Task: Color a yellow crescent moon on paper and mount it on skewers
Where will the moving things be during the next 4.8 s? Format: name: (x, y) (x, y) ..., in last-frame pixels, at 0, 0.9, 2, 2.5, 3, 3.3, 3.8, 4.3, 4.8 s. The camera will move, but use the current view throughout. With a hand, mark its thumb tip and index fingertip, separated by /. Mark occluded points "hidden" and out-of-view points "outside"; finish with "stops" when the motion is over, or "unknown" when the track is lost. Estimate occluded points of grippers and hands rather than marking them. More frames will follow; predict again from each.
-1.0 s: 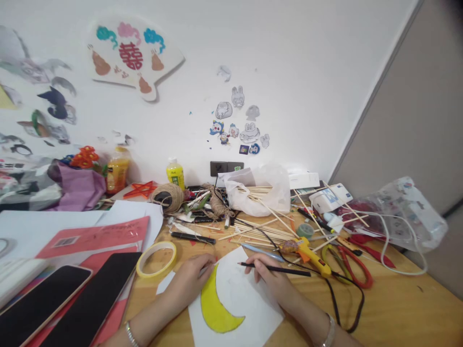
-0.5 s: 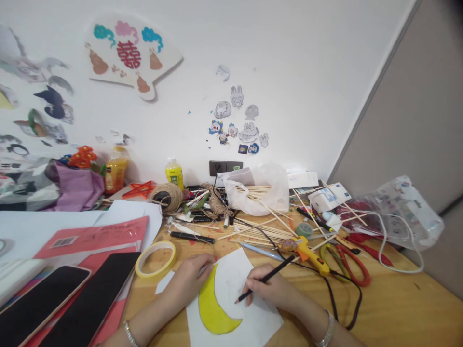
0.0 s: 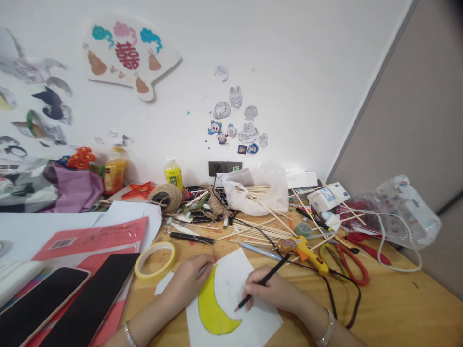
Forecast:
white paper with yellow crescent moon: (231, 305) (230, 295) (225, 278) (225, 271) (231, 284) (232, 288) (234, 288) (233, 288) (229, 286)
black pencil: (263, 281) (254, 287) (259, 277) (257, 275) (250, 269) (259, 274) (258, 276) (255, 275) (251, 275)
right hand: (242, 288)/(241, 304) (253, 267)/(239, 262) (259, 258)/(250, 252) (260, 256)/(249, 247) (256, 258)/(251, 255) (257, 258)/(254, 258) (255, 261)/(248, 252) (255, 261)/(248, 251) (246, 275)/(240, 250)

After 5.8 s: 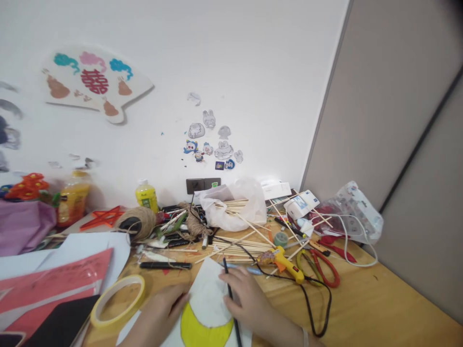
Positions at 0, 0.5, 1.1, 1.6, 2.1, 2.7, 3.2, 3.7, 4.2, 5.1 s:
white paper with yellow crescent moon: (208, 310) (208, 313) (206, 325) (206, 323) (206, 321) (208, 323) (208, 329) (205, 323) (205, 328) (209, 334)
black pencil: (232, 302) (238, 300) (229, 275) (227, 282) (251, 268) (245, 268) (236, 288) (237, 280) stops
left hand: (189, 294)/(191, 304) (192, 290)/(198, 290) (197, 293)/(198, 297) (197, 294)/(200, 292) (193, 291)/(196, 286) (196, 296)/(197, 300) (199, 304)/(200, 310) (193, 292)/(194, 288) (191, 287)/(192, 278) (198, 305)/(201, 296)
right hand: (226, 300)/(217, 282) (236, 280)/(227, 270) (241, 273)/(235, 256) (239, 278)/(229, 258) (252, 262)/(246, 248) (250, 276)/(233, 258) (235, 291)/(218, 281) (240, 287)/(221, 271) (246, 281)/(232, 276) (240, 279)/(235, 279)

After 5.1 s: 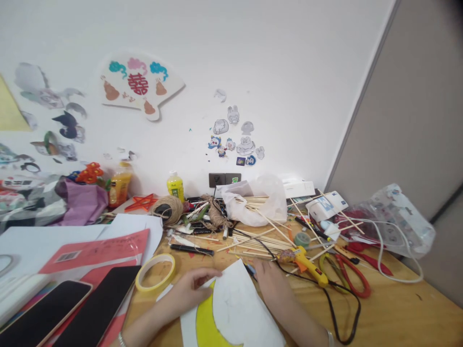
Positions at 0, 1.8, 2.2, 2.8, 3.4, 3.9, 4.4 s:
white paper with yellow crescent moon: (230, 313) (221, 309) stops
light blue pen: (253, 268) (244, 258) stops
left hand: (220, 286)/(222, 279) (228, 322)/(241, 304) unknown
right hand: (259, 270)/(253, 269) (240, 276)/(251, 287) stops

